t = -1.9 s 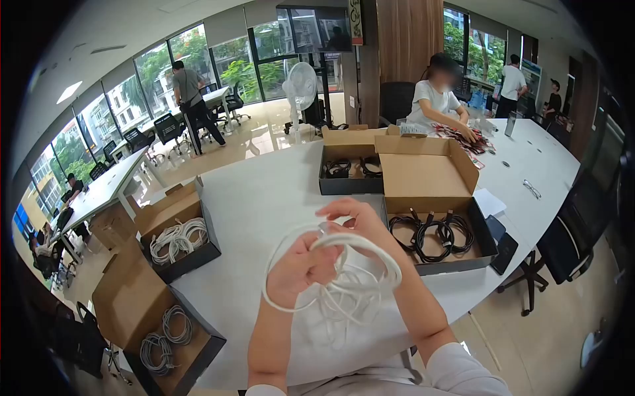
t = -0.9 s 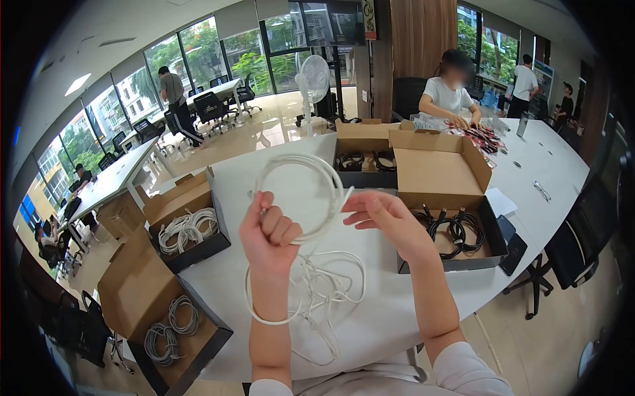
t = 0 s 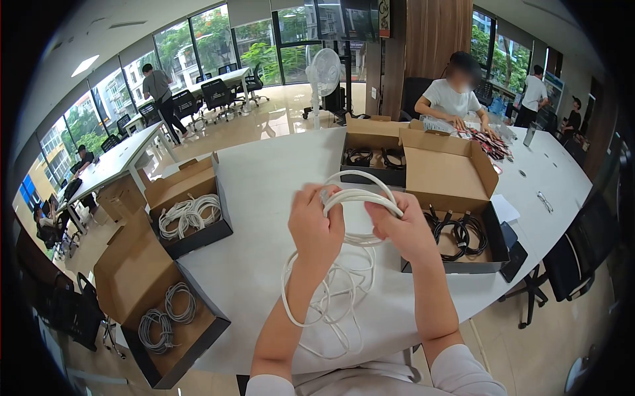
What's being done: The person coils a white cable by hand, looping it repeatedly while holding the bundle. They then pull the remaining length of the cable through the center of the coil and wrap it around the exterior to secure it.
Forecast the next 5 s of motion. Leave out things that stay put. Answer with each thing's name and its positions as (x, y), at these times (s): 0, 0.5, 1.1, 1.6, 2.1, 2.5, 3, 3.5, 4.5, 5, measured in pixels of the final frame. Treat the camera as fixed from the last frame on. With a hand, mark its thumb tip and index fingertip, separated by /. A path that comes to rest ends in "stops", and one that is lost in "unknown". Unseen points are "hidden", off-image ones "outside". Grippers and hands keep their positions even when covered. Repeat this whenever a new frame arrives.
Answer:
long white cable: (352, 236) (359, 237) (356, 240) (345, 228) (275, 231) (304, 222) (338, 215) (344, 224) (357, 210) (407, 206)
left hand: (331, 197)/(333, 188) (346, 205)/(336, 190) (354, 207)/(354, 204) (311, 193)/(309, 212) (207, 203)/(217, 219) (249, 185)/(254, 205) (292, 237)/(288, 229) (324, 203)/(313, 188) (399, 245)/(407, 206) (301, 237)/(319, 240)
right hand: (367, 207)/(367, 217) (383, 203)/(386, 214) (383, 206)/(385, 220) (369, 201)/(380, 171) (339, 280)/(329, 254) (336, 261)/(336, 257) (351, 224)/(354, 219) (379, 217)/(390, 198) (394, 186)/(392, 178) (461, 163)/(459, 165)

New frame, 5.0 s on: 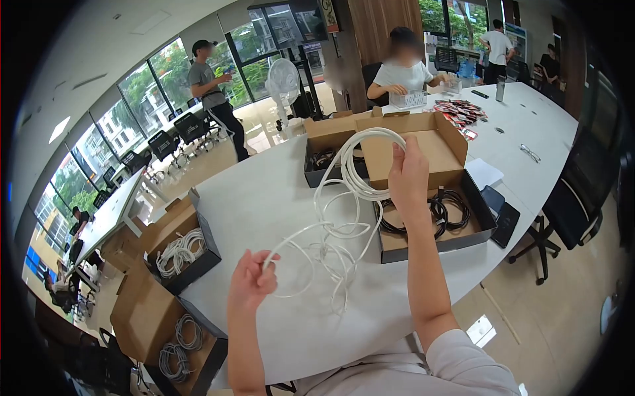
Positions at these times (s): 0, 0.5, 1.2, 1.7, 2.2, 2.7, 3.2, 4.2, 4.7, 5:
long white cable: (347, 203) (319, 232) (302, 251) (311, 238) (301, 228) (239, 237) (194, 258) (235, 236) (266, 246) (275, 251)
left hand: (258, 254)/(275, 253) (285, 226)/(292, 221) (288, 185)/(286, 174) (267, 204)/(287, 213) (244, 204)/(261, 216) (155, 237)/(168, 235) (132, 269)/(146, 257) (188, 225)/(203, 230) (274, 235)/(277, 242) (283, 256)/(286, 256)
right hand: (398, 144)/(398, 147) (342, 179)/(343, 174) (306, 211)/(309, 211) (308, 198)/(312, 196) (317, 200)/(305, 177) (344, 160)/(335, 167) (300, 224)/(304, 225) (275, 222)/(271, 228) (275, 231)/(270, 228) (295, 208)/(285, 211)

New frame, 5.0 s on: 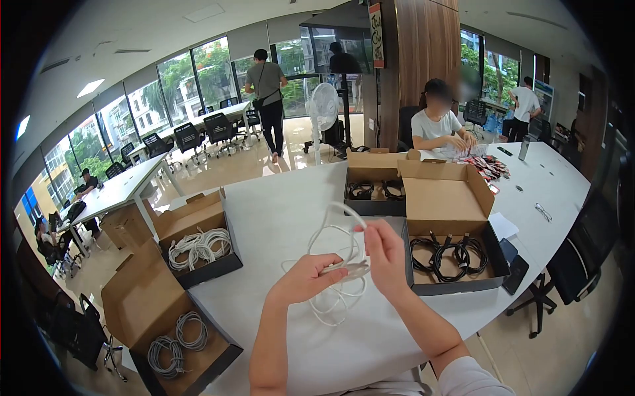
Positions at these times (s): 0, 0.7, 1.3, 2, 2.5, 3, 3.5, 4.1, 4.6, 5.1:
long white cable: (337, 267) (319, 281) (393, 227) (380, 258) (362, 257) (335, 259) (328, 257) (346, 258) (333, 265) (345, 272)
left hand: (342, 273)/(342, 274) (335, 263)/(331, 257) (328, 291)/(332, 293) (353, 275)/(341, 218) (312, 243)/(331, 266) (261, 232)/(281, 264) (253, 235)/(275, 267) (271, 227)/(282, 262) (286, 231)/(293, 268) (332, 270)/(337, 260)
right hand: (369, 230)/(358, 231) (335, 266)/(327, 253) (445, 183)/(436, 191) (400, 224)/(396, 231) (375, 232)/(376, 230) (369, 236)/(377, 198) (366, 229)/(348, 226) (388, 240)/(385, 211) (358, 266)/(344, 243) (363, 268)/(356, 260)

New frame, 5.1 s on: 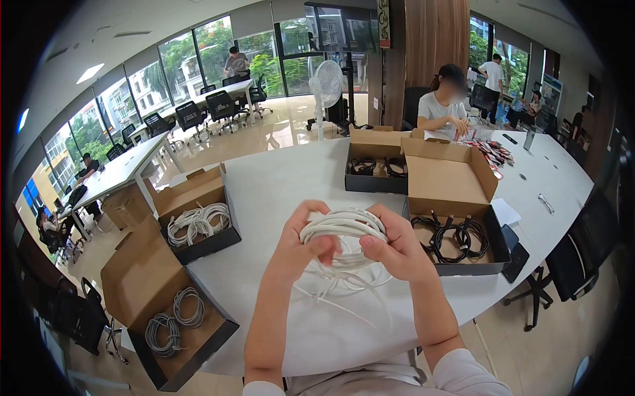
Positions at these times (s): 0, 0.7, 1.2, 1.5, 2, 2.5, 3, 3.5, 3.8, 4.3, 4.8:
long white cable: (342, 243) (303, 229) (270, 215) (277, 221) (277, 232) (282, 227) (266, 232) (263, 235) (263, 236) (263, 234) (259, 231)
left hand: (328, 240)/(335, 231) (238, 208)/(257, 231) (135, 244)/(160, 255) (141, 241)/(164, 251) (163, 228)/(187, 241) (162, 232)/(189, 245) (171, 230)/(199, 243) (177, 225)/(203, 240) (177, 223)/(202, 238) stops
right hand: (362, 239)/(354, 231) (349, 244)/(346, 212) (427, 175)/(420, 177) (437, 177)/(429, 176) (382, 198)/(375, 207) (392, 194)/(391, 192) (340, 246)/(333, 236) (326, 246)/(316, 232) (321, 258)/(311, 254) (325, 251)/(336, 250) (331, 230)/(328, 207)

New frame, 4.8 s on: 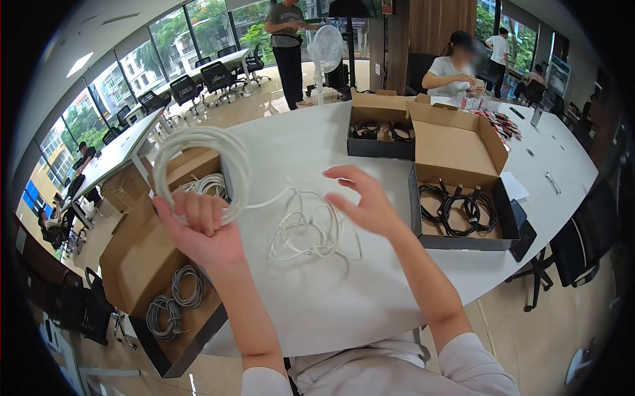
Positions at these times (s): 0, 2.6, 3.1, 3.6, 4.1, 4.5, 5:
long white cable: (250, 203) (320, 172) (231, 194) (201, 212) (275, 175) (298, 174) (344, 235)
left hand: (157, 197)/(183, 214) (134, 271)/(183, 253) (154, 278)/(189, 257) (133, 284)/(170, 266) (220, 153)/(225, 179) (227, 152)/(231, 182) (339, 234)/(349, 216)
right hand: (333, 198)/(329, 173) (345, 160)/(341, 152) (324, 184)/(320, 187) (316, 239)/(314, 239) (332, 214)/(320, 216) (331, 201)/(331, 189) (334, 198)/(328, 185)

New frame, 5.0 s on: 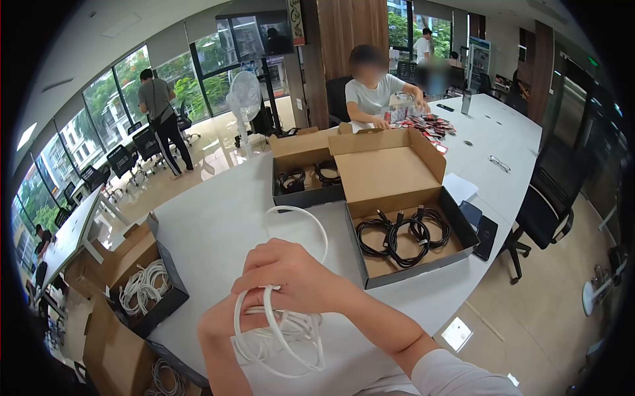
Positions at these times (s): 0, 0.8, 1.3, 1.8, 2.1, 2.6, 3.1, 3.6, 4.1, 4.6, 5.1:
long white cable: (278, 327) (251, 288) (228, 264) (228, 262) (238, 269) (234, 275) (210, 269) (185, 285) (256, 283) (271, 306) (274, 304)
left hand: (275, 322)/(281, 299) (165, 270)/(193, 295) (151, 254)/(177, 277) (168, 259)/(195, 276) (197, 274)/(211, 265) (164, 264)/(189, 290) (125, 270)/(145, 286) (96, 294)/(113, 306) (204, 262)/(219, 278) (273, 290)/(248, 252) (248, 275)/(232, 238)
right hand: (252, 299)/(241, 289) (302, 196)/(288, 214) (290, 240)/(303, 160) (289, 241)/(286, 226) (278, 257)/(281, 217) (277, 238)/(273, 230) (352, 178)/(346, 183) (356, 174)/(343, 174) (289, 254)/(285, 189) (272, 288)/(248, 253) (276, 281)/(270, 267)

